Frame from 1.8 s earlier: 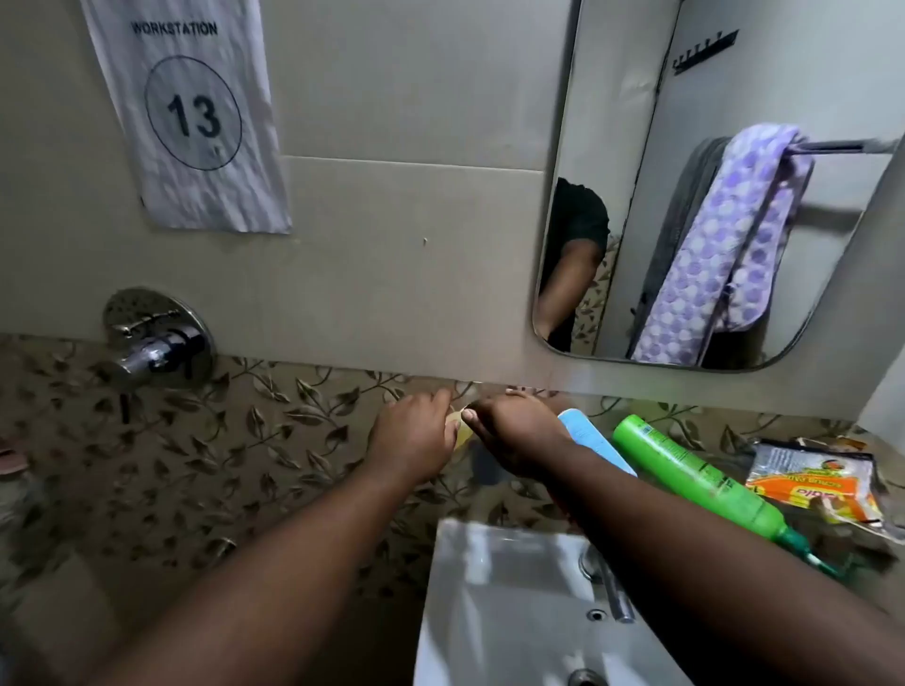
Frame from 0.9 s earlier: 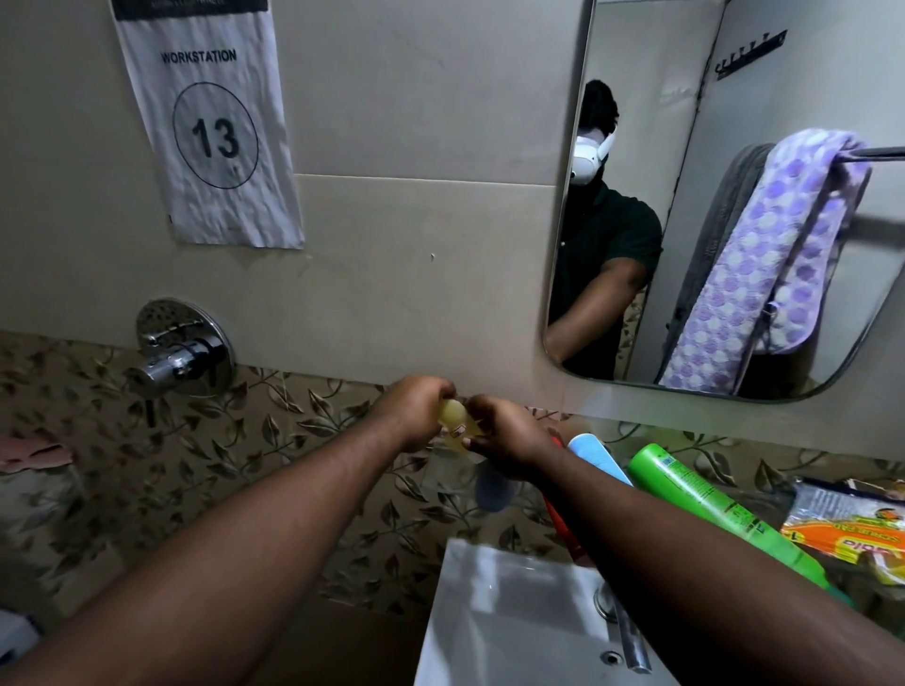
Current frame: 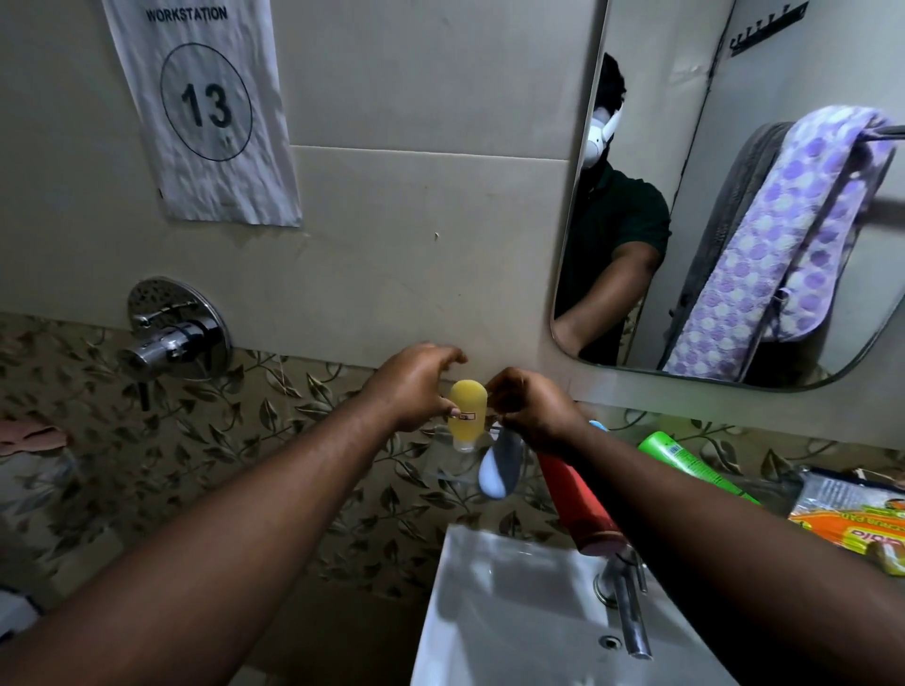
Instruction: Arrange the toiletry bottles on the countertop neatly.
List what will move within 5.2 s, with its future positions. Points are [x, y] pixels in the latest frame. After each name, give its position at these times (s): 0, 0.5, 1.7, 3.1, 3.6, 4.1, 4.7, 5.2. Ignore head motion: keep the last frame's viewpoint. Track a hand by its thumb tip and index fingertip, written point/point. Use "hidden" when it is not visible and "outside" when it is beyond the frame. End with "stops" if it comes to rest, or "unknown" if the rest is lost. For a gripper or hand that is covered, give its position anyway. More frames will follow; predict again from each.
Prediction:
yellow squeeze bottle: [467, 412] [491, 421] stops
gray-blue squeeze bottle: [501, 465] [510, 445] [515, 422] [549, 439] stops
red shampoo bottle: [577, 501] [577, 501] [577, 501] [593, 462] [615, 469] [608, 466] [603, 423] [598, 417]
left hand: [458, 410]/[464, 355] [481, 511]/[512, 477] [508, 386]/[528, 391] [596, 522]/[614, 508] [573, 496]/[594, 499] [583, 445]/[608, 417] [568, 368]/[610, 345] [570, 364]/[602, 339]
right hand: [508, 423]/[492, 394] [555, 423]/[528, 396] [518, 436]/[526, 408] [643, 432]/[634, 402] [651, 444]/[618, 425] [588, 469]/[569, 403] [570, 436]/[580, 390] [575, 441]/[582, 391]

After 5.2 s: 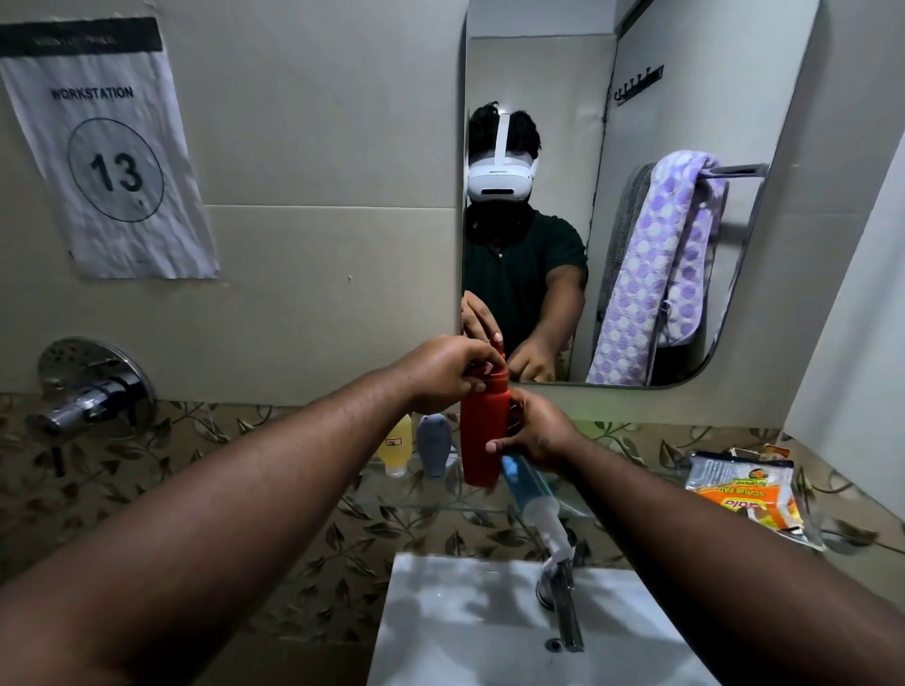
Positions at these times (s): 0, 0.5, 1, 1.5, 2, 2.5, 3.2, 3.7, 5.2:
light blue pump bottle: [529, 489] [528, 483] [529, 462] [580, 443] [593, 412] [580, 419] [536, 438] stops
green pump bottle: [629, 504] [629, 504] [629, 504] [629, 504] [629, 504] [629, 504] [629, 504] [629, 504] [649, 463]
left hand: [476, 384]/[502, 359] [485, 398]/[505, 346] [496, 396]/[528, 350] [571, 420]/[573, 379] [611, 428]/[574, 383] [592, 425]/[569, 381] [486, 360]/[505, 314] [491, 359]/[508, 314] [621, 470]/[633, 432]
right hand: [490, 453]/[495, 407] [502, 481]/[523, 436] [525, 490]/[551, 450] [609, 410]/[590, 377] [630, 379]/[601, 348] [553, 420]/[570, 392] [515, 439]/[531, 403] [518, 445]/[530, 404] [670, 494]/[648, 446]

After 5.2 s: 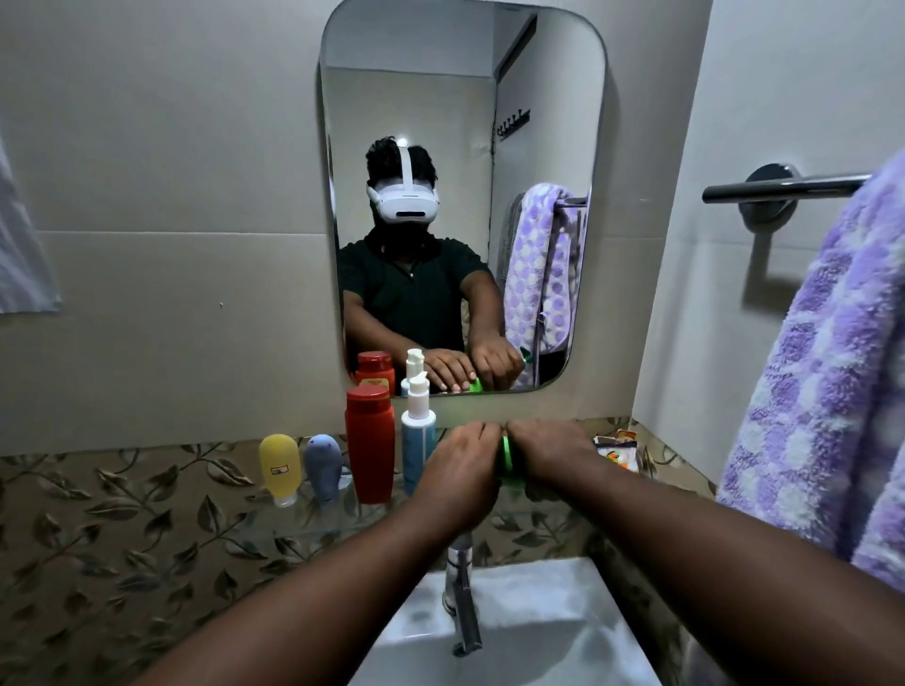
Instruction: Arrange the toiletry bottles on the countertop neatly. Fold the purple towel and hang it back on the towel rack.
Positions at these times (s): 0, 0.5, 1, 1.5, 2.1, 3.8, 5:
green pump bottle: [508, 455] [523, 410] [505, 403] [485, 404] [475, 409] [413, 446] hidden
purple and white dotted towel: [830, 403] [830, 403] [830, 403] [830, 403] [830, 403] outside hidden
left hand: [493, 466]/[502, 430] [524, 460]/[504, 430] [512, 466]/[498, 435] [485, 473]/[461, 435] [483, 490]/[443, 445] unknown
right hand: [537, 482]/[518, 441] [516, 431]/[502, 421] [491, 456]/[510, 423] [474, 447]/[492, 416] [462, 458]/[487, 414] outside unknown

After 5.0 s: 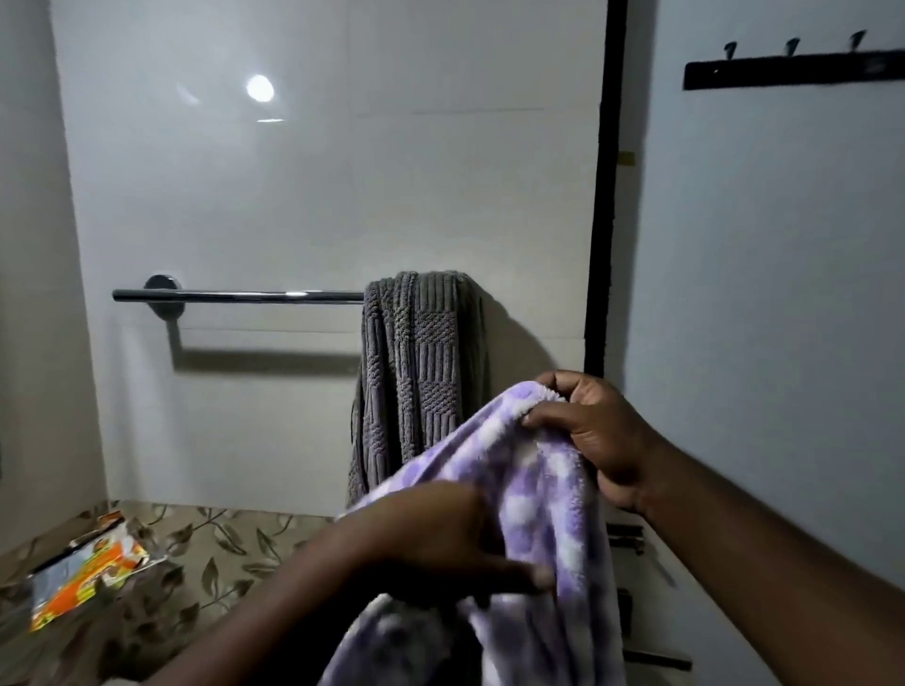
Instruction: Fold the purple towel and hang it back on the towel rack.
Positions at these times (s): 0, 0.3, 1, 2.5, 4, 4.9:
purple and white dotted towel: [516, 530] [539, 547] [555, 544] [533, 521] [530, 550] [551, 639]
left hand: [548, 560]/[482, 566] [493, 464]/[475, 453] [512, 453]/[511, 470] [575, 364]/[559, 380] [553, 372]/[505, 391] [564, 471]/[561, 456]
right hand: [519, 424]/[516, 404] [525, 424]/[522, 407] [579, 378]/[578, 383] [561, 369]/[573, 370] [559, 406]/[561, 409] [561, 427]/[561, 444]

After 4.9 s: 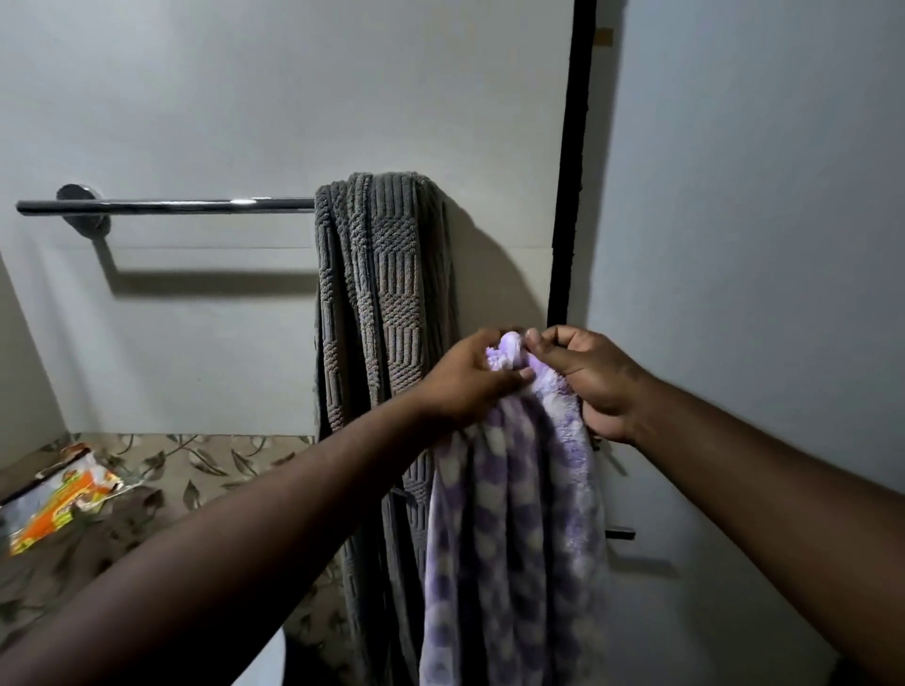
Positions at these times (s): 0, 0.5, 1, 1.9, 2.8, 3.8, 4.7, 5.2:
purple and white dotted towel: [512, 516] [511, 528] [497, 512] [487, 506] [488, 505] [484, 505] [462, 493] [478, 515]
left hand: [528, 374]/[525, 361] [546, 381]/[539, 390] [521, 362]/[512, 336] [524, 339]/[515, 344] [515, 340]/[516, 334] [512, 359]/[508, 341] [491, 321]/[455, 309] [508, 283]/[486, 300]
right hand: [525, 332]/[526, 349] [526, 345]/[542, 359] [511, 328]/[535, 342] [523, 338]/[532, 346] [506, 340]/[531, 337] [512, 335]/[521, 339] [566, 322]/[567, 323] [478, 349]/[485, 342]

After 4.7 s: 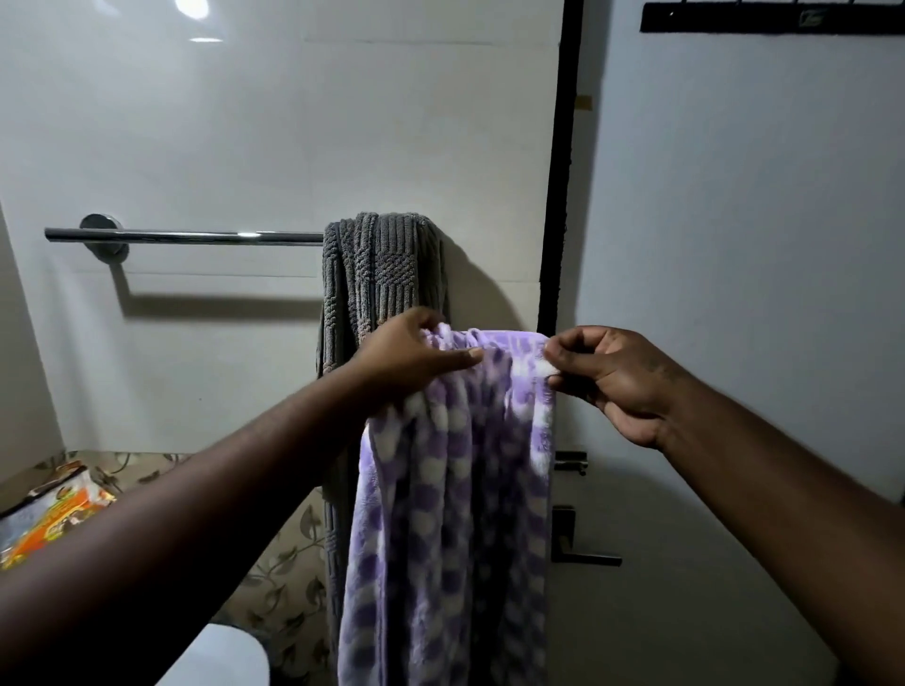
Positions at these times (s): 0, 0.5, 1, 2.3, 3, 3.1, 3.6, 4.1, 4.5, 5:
purple and white dotted towel: [452, 509] [467, 529] [469, 491] [472, 536] [446, 554] [452, 553] [489, 527] [490, 504] [486, 503] [459, 513]
left hand: [481, 350]/[449, 339] [497, 316]/[477, 331] [433, 371]/[411, 395] [476, 388]/[476, 401] [455, 386]/[473, 389] [454, 387]/[472, 389] [484, 375]/[475, 363] [478, 392]/[465, 383] [485, 410]/[505, 420] [467, 364]/[444, 375]
right hand: [548, 352]/[549, 353] [469, 375]/[475, 369] [537, 344]/[531, 345] [471, 356]/[476, 364] [460, 394]/[453, 381] [459, 392]/[452, 385] [488, 354]/[480, 367] [524, 321]/[502, 328] [516, 307]/[512, 320] [442, 369]/[475, 384]

